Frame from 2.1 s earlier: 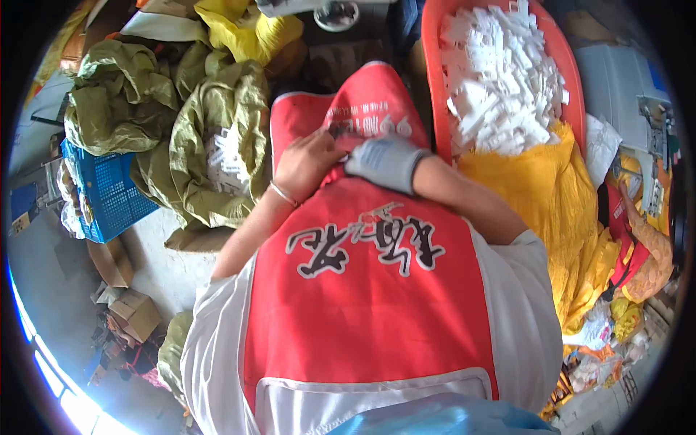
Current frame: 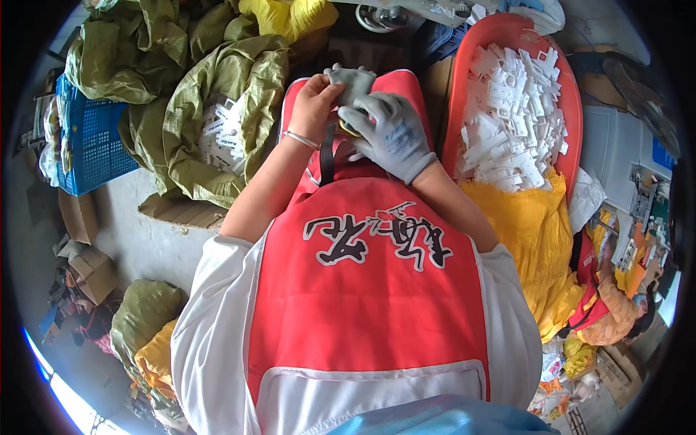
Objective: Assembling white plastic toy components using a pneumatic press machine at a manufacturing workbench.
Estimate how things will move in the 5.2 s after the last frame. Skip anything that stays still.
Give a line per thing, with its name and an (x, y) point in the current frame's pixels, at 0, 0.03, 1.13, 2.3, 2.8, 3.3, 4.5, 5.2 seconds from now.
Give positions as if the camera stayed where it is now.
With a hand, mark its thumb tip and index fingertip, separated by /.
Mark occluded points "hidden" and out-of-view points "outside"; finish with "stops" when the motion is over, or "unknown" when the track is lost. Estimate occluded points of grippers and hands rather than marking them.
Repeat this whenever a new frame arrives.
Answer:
left hand: (340, 83)/(339, 83) (341, 82)/(340, 83) (320, 83)/(327, 81) (306, 41)/(323, 26) (280, 36)/(303, 32) (350, 134)/(371, 166) (415, 155)/(428, 153) outside
right hand: (358, 131)/(354, 113) (354, 126)/(351, 110) (334, 120)/(346, 119) (308, 122)/(320, 120) (308, 160)/(311, 159) (337, 145)/(321, 141) (442, 95)/(441, 84) (508, 119)/(502, 112)

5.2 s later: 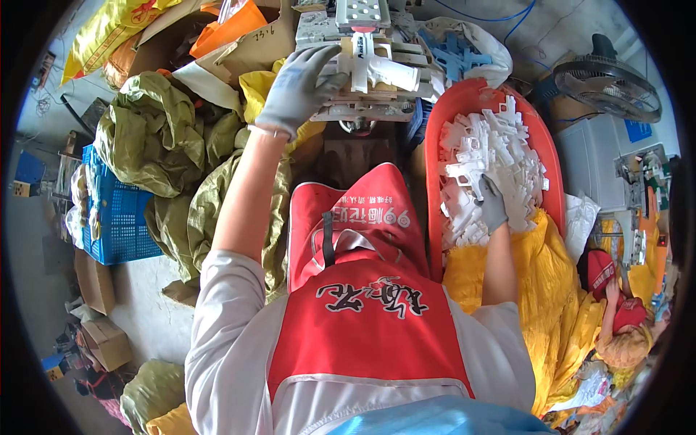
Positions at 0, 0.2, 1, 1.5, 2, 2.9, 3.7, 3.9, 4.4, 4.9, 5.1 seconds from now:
white plastic toy gun shell: (372, 65) (374, 66) (236, 132) (246, 194) (241, 195) hidden hidden hidden hidden hidden hidden
white plastic toy gun shell: (474, 169) (484, 162) (373, 65) (375, 69) (375, 69) (375, 69) (375, 69) (375, 69) (375, 69) (375, 69) (375, 61)
white plastic toy gun shell: hidden hidden hidden hidden hidden hidden hidden hidden (467, 173) (467, 172) (480, 143)
left hand: (336, 77)/(338, 51) (349, 71)/(352, 54) (220, 158)/(218, 152) (225, 198)/(223, 195) (310, 203)/(308, 195) (274, 194)/(273, 186) (277, 152)/(277, 144) (279, 147)/(280, 137) (307, 92)/(304, 73) (344, 73)/(346, 50) (344, 67)/(345, 51)
right hand: (483, 180)/(477, 175) (502, 179)/(494, 171) (407, 80)/(394, 61) (468, 200)/(470, 189) (467, 183)/(465, 176) (505, 224)/(502, 207) (492, 225)/(492, 206) (492, 211)/(496, 193) (469, 198)/(472, 183) (469, 202)/(473, 187) (484, 175)/(480, 160)

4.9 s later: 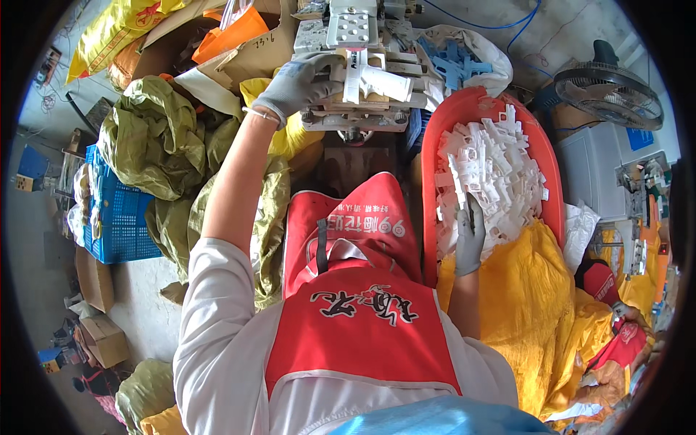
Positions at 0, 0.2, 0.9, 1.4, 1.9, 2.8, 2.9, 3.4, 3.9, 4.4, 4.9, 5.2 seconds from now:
white plastic toy gun shell: (367, 79) (367, 72) (232, 167) (228, 234) (214, 234) (214, 234) (214, 234) (214, 234) (214, 234) (214, 234) (214, 234) hidden
white plastic toy gun shell: (461, 183) (474, 153) (357, 81) (365, 83) (365, 83) (365, 83) (365, 83) (365, 83) (366, 76) (351, 49) (258, 128) (230, 191)
white plastic toy gun shell: hidden hidden hidden hidden (476, 183) (409, 179) (430, 176) (457, 172) (439, 63) (437, 51) (364, 77) (361, 84)
left hand: (338, 84)/(340, 61) (338, 78)/(339, 62) (224, 192)/(221, 183) (203, 225)/(199, 221) (327, 195)/(331, 186) (375, 190)/(383, 179) (351, 166)/(356, 153) (337, 84)/(345, 60) (329, 82)/(332, 57) (323, 60)/(320, 50) (238, 153)/(237, 144) (216, 207)/(214, 201)
right hand: (464, 212)/(468, 197) (478, 185)/(475, 171) (405, 93)/(392, 67) (445, 223)/(444, 201) (494, 197)/(495, 186) (411, 211)/(422, 185) (434, 203)/(431, 188) (465, 194)/(452, 186) (454, 93)/(453, 77) (452, 81)/(454, 68) (397, 91)/(393, 70) (460, 182)/(462, 173)

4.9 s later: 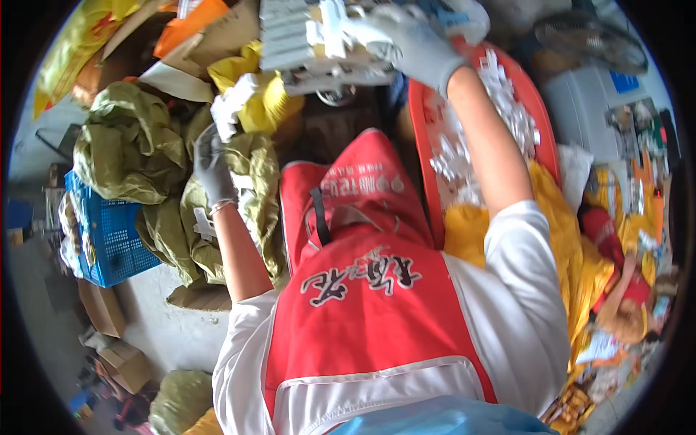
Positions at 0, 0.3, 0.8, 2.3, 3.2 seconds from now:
white plastic toy gun shell: (232, 105) (214, 180) hidden hidden hidden
white plastic toy gun shell: (341, 28) (340, 36) (340, 36) (340, 36) (222, 108)
white plastic toy gun shell: hidden hidden hidden (437, 131) (343, 29)
left hand: (215, 137)/(213, 128) (204, 200)/(199, 194) (269, 171)/(268, 160) (309, 54)/(305, 34) (212, 141)/(206, 130)
right hand: (376, 41)/(368, 20) (451, 128)/(452, 119) (461, 155)/(459, 144) (441, 150)/(440, 124) (374, 44)/(355, 21)

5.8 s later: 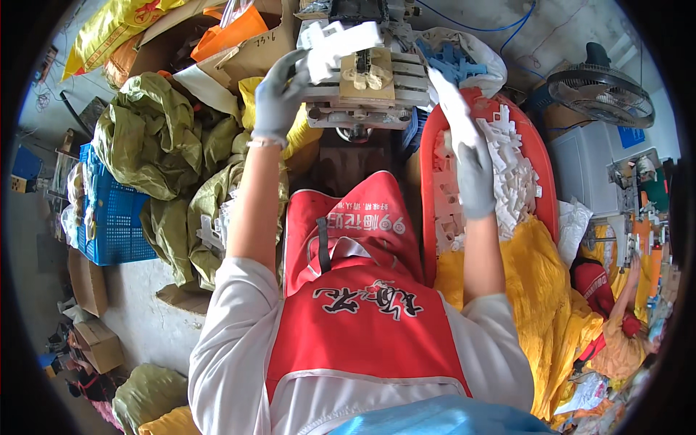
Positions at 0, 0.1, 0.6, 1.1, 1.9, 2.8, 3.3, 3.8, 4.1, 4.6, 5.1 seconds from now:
white plastic toy gun shell: (335, 46) (287, 75) (228, 166) (250, 209) hidden hidden hidden hidden hidden hidden hidden
white plastic toy gun shell: (452, 107) (393, 73) (369, 81) (369, 81) (369, 81) (369, 81) (307, 68) (228, 175) hidden hidden hidden
white plastic toy gun shell: hidden hidden hidden hidden (446, 191) (451, 177) (422, 87) (370, 75) stops
white plastic toy gun shell: hidden hidden hidden hidden hidden hidden hidden hidden hidden (463, 171) (381, 191)
left hand: (304, 72)/(301, 58) (267, 103)/(261, 90) (221, 198)/(216, 186) (241, 206)/(236, 197) (378, 222)/(370, 185) (339, 87)/(338, 59) (281, 96)/(276, 80) (220, 203)/(216, 192) (205, 224)/(200, 220) (309, 192)/(311, 181) (356, 188)/(363, 188)
right hand: (459, 144)/(457, 123) (417, 103)/(416, 75) (438, 98)/(437, 79) (450, 201)/(450, 196) (472, 180)/(470, 176) (463, 202)/(445, 188) (438, 119)/(440, 97) (406, 92)/(402, 67) (468, 173)/(470, 160) (479, 178)/(477, 166) (425, 201)/(405, 184)

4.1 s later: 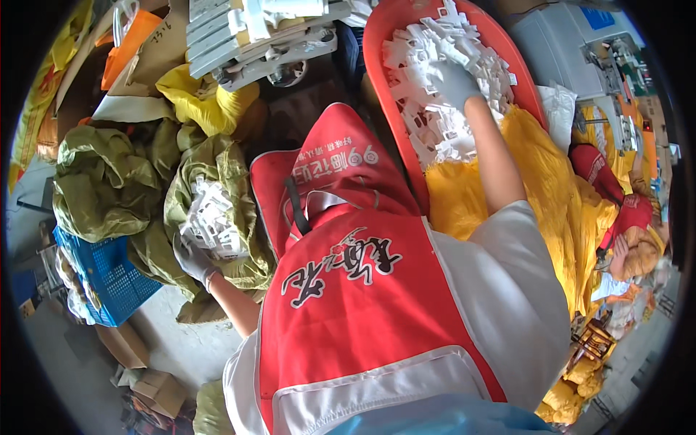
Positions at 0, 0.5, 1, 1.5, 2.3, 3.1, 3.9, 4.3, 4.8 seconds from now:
white plastic toy gun shell: (270, 11) (270, 11) (270, 11) (270, 11) (274, 2) outside (184, 198) hidden hidden
white plastic toy gun shell: hidden (422, 77) (332, 128) (364, 123) (418, 46) outside (267, 15) stops
left hand: (182, 233)/(177, 231) (262, 157)/(261, 144) (308, 134)/(315, 131) (319, 133)/(315, 121) (240, 28)/(241, 11) (187, 33)/(186, 21) (188, 226)/(183, 217) (194, 258)/(189, 257) (187, 208)/(182, 203)
right hand: (430, 79)/(429, 64) (444, 81)/(437, 68) (388, 122)/(359, 110) (377, 140)/(357, 130) (428, 66)/(414, 49) outside (426, 85)/(426, 76) (422, 80)/(414, 66) (454, 102)/(451, 87)

